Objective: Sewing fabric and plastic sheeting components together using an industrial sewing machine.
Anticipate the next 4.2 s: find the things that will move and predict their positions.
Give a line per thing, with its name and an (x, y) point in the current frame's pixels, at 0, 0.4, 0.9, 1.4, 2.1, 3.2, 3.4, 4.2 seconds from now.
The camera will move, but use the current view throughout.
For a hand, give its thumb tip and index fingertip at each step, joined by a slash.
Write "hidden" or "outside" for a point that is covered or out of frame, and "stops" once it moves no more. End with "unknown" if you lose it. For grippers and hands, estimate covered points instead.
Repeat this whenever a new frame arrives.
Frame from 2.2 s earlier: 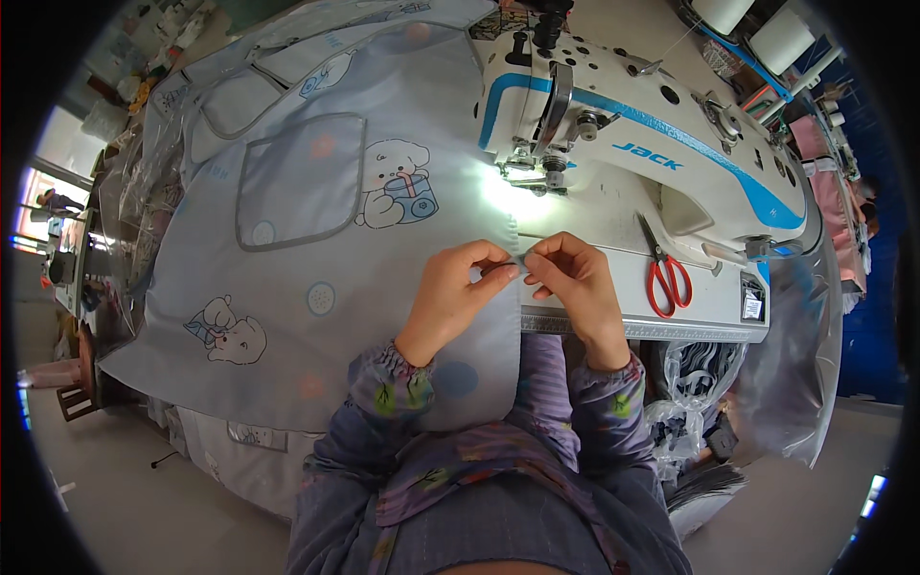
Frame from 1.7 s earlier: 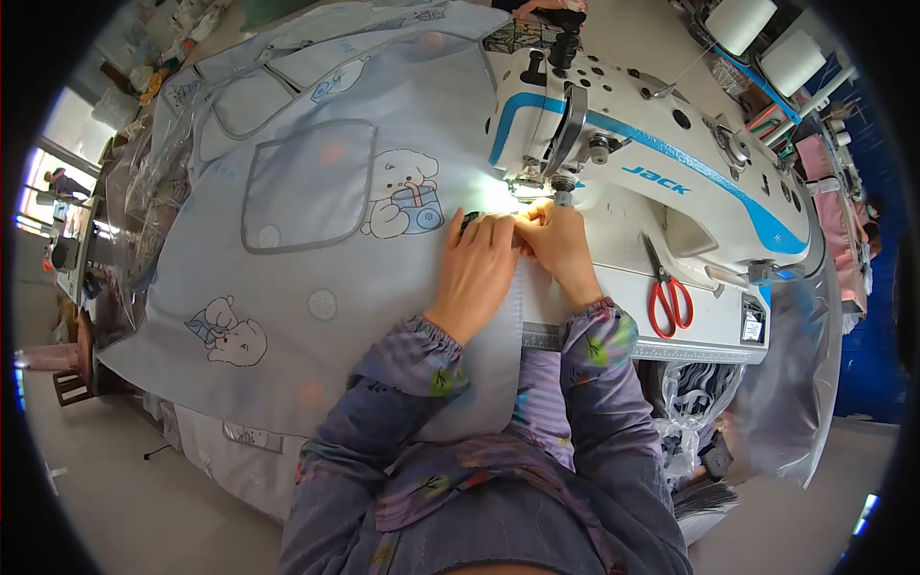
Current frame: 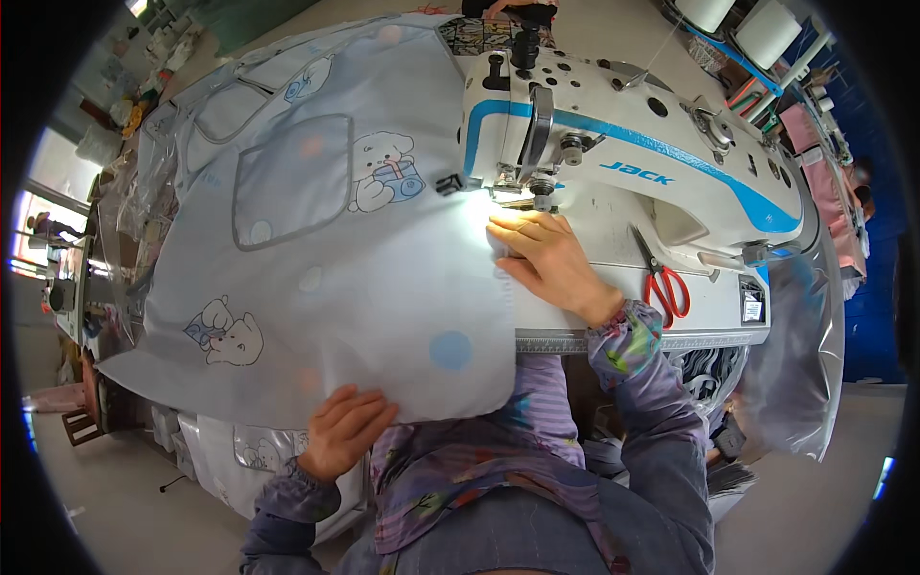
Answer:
grey cartoon-print fabric cover with clear plastic panel: (338, 241) (324, 233) (313, 221) (301, 204) (324, 186) (342, 272) (351, 280) (305, 337)
left hand: (380, 427)/(395, 409) (373, 387)/(387, 374) (378, 340)/(387, 332) (373, 292)/(380, 283) (477, 290)/(478, 273) (218, 295)/(202, 290) (180, 411)/(178, 396) (214, 487)/(216, 475)
right hand: (504, 263)/(491, 229) (498, 276)/(486, 242) (502, 280)/(488, 251) (502, 272)/(485, 250) (506, 257)/(487, 235) (448, 503)/(432, 505) (500, 448)/(488, 446) (497, 264)/(491, 227)

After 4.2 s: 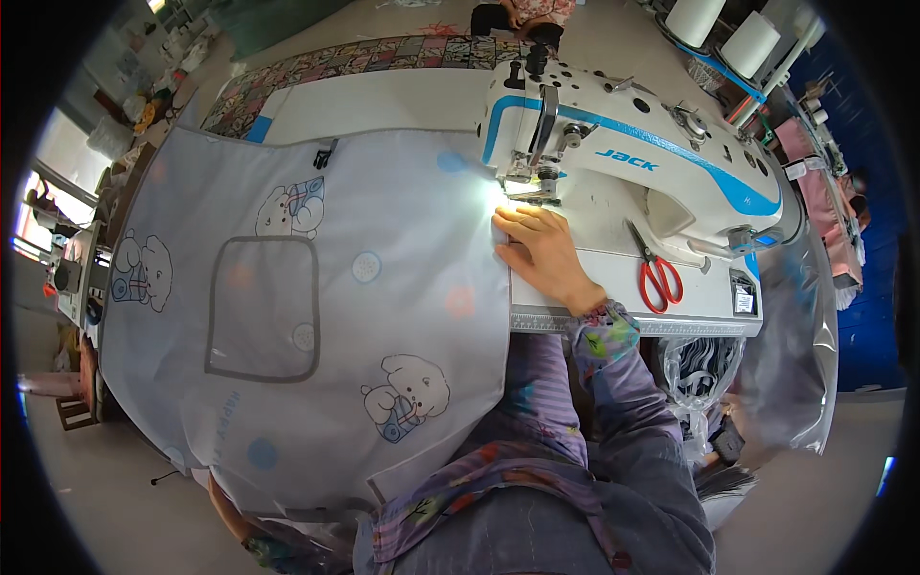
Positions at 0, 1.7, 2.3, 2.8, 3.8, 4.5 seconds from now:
grey cartoon-print fabric cover with clear plastic panel: (316, 316) (323, 266) (299, 307) (325, 256) (320, 206) (337, 181)
left hand: (208, 472)/(211, 463) (182, 328)/(184, 327) (187, 312)/(182, 319) (190, 354)/(189, 354) (179, 287)/(178, 300) (299, 220)/(271, 201)
right hand: (504, 250)/(499, 216) (470, 318)/(459, 283) (443, 480)/(413, 473) (506, 260)/(499, 233) (506, 256)/(501, 223) (530, 256)/(532, 232)

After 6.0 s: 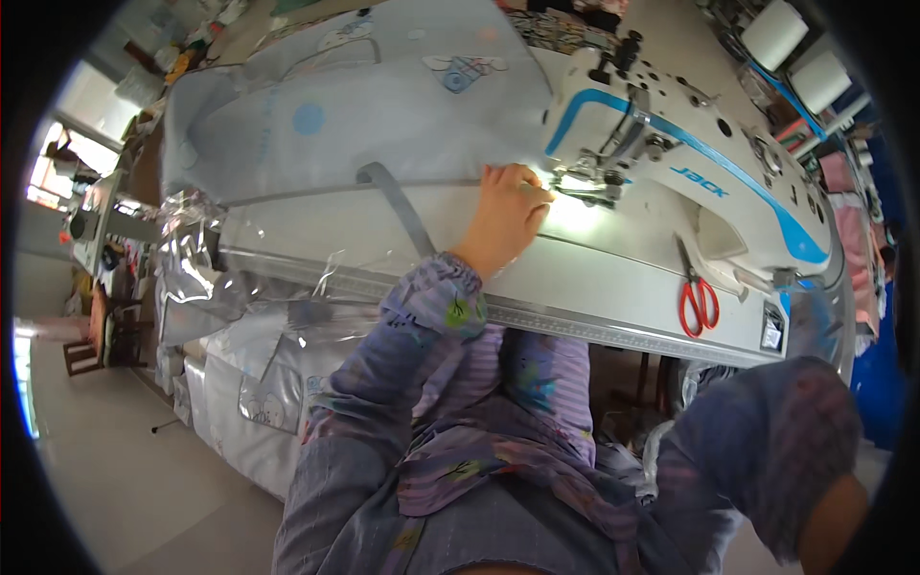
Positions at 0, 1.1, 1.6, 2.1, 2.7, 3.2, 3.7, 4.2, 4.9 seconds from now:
grey cartoon-print fabric cover with clear plastic panel: (345, 151) (306, 191) (301, 219) (333, 209) (336, 215) (335, 218) (330, 207) (336, 207) (345, 213)
left hand: (546, 212)/(555, 205) (162, 277)/(154, 273) (240, 313)/(225, 309) (184, 390)/(184, 388) (174, 426)/(178, 424) (174, 411)/(182, 407) (183, 389)/(172, 378) (218, 330)/(228, 330) (210, 293)/(207, 292)
right hand: (687, 305)/(663, 289) (518, 367)/(497, 337) (399, 335)/(390, 327) (459, 440)/(443, 431) (473, 436)/(461, 427) (467, 424)/(460, 420) (467, 414)/(465, 411) (474, 394)/(473, 402) (480, 390)/(477, 380)

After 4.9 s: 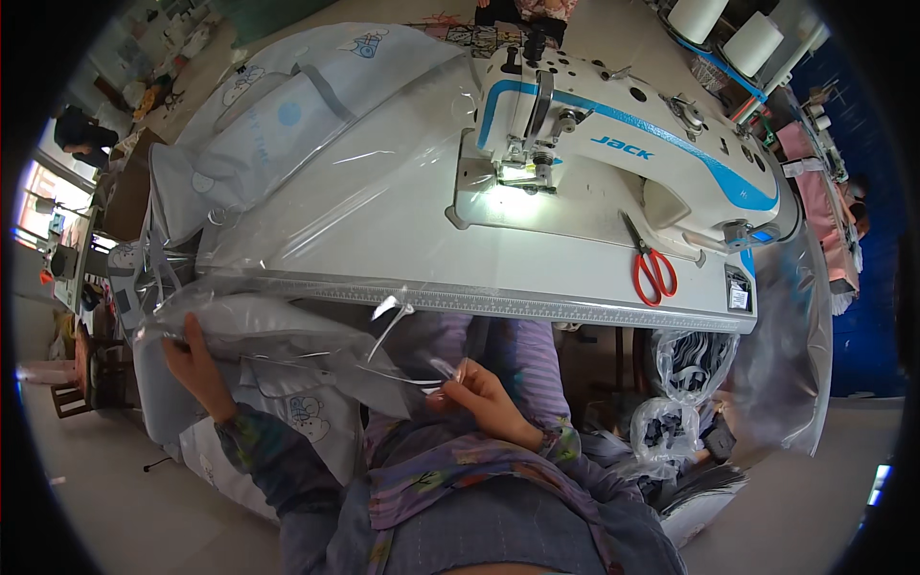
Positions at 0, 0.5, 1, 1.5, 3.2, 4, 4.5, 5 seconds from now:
grey cartoon-print fabric cover with clear plastic panel: (302, 230) (303, 236) (309, 236) (306, 235) (298, 241) (300, 241) (302, 236) (290, 248)
left hand: (186, 315)/(184, 317) (187, 283)/(163, 286) (473, 348)/(484, 317) (467, 315)/(475, 282) (475, 292)/(483, 266) (472, 293)/(480, 264) (477, 292)/(483, 265) (463, 296)/(470, 266)
right hand: (447, 384)/(443, 376) (438, 397)/(434, 404) (449, 376)/(439, 372) (444, 362)/(433, 347) unknown

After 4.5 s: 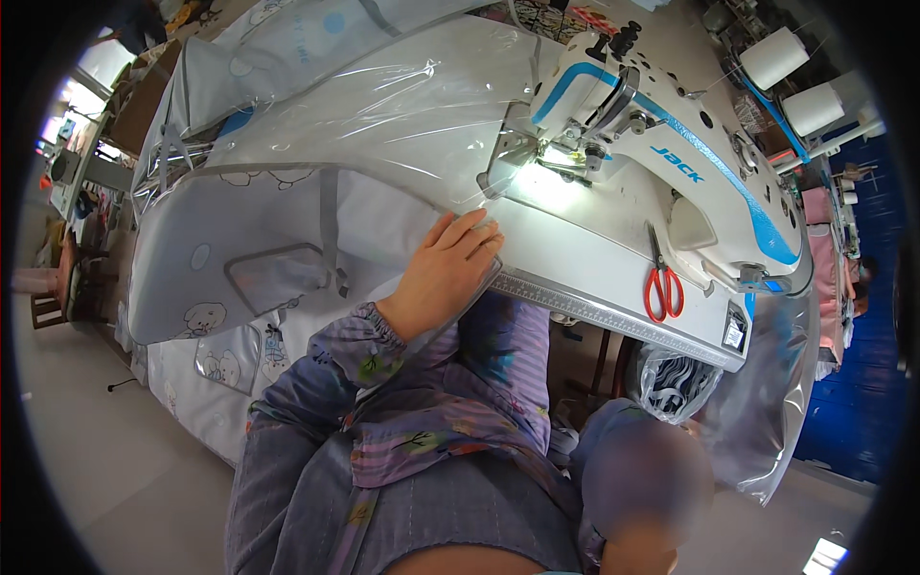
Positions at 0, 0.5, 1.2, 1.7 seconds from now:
grey cartoon-print fabric cover with clear plastic panel: (316, 172) (301, 183) (319, 170) (329, 157)
left hand: (486, 266)/(498, 240) (472, 267)/(485, 238) (485, 263)/(499, 231) (489, 251)/(508, 219)
right hand: outside (514, 409)/(502, 399) (455, 321)/(432, 300) (535, 237)/(527, 216)

